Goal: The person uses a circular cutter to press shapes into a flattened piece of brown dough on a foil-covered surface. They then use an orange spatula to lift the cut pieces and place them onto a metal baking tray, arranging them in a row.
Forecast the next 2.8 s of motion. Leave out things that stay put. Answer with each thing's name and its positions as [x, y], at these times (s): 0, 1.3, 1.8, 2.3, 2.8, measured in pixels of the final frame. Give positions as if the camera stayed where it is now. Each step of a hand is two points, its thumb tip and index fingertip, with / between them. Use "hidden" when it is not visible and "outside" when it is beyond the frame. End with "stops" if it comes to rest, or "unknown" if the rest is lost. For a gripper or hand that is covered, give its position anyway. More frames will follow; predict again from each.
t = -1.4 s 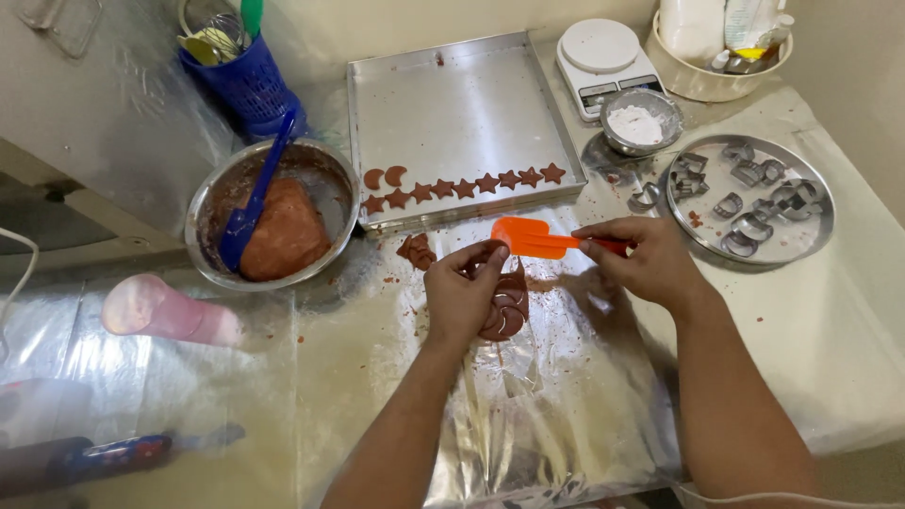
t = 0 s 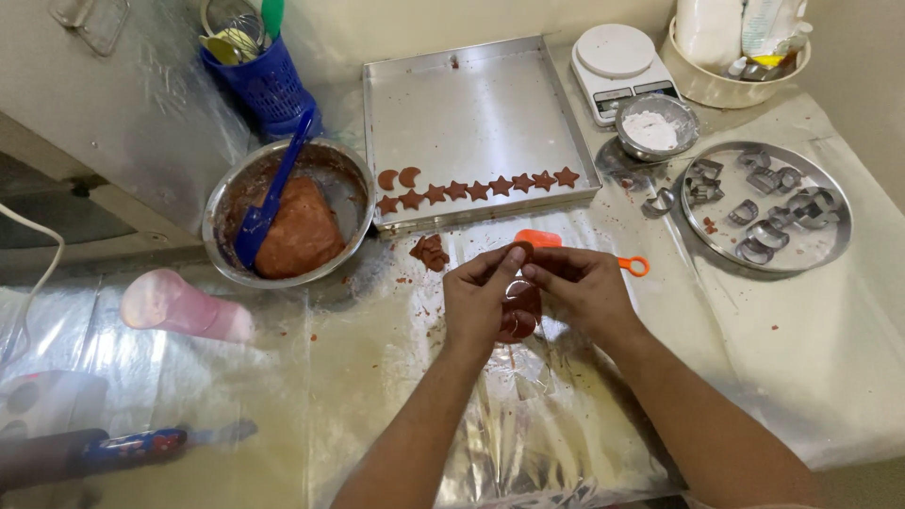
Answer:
crescent-shaped brown dough piece: [522, 250] [429, 164] [428, 170] stops
left hand: [529, 255]/[524, 250] [438, 235]/[429, 221] [441, 235]/[433, 220] [441, 235]/[432, 223] [430, 235]/[428, 222]
right hand: [516, 271]/[522, 253] [428, 166]/[419, 150] [427, 177]/[422, 163] [435, 174]/[427, 160] [448, 168]/[433, 168]

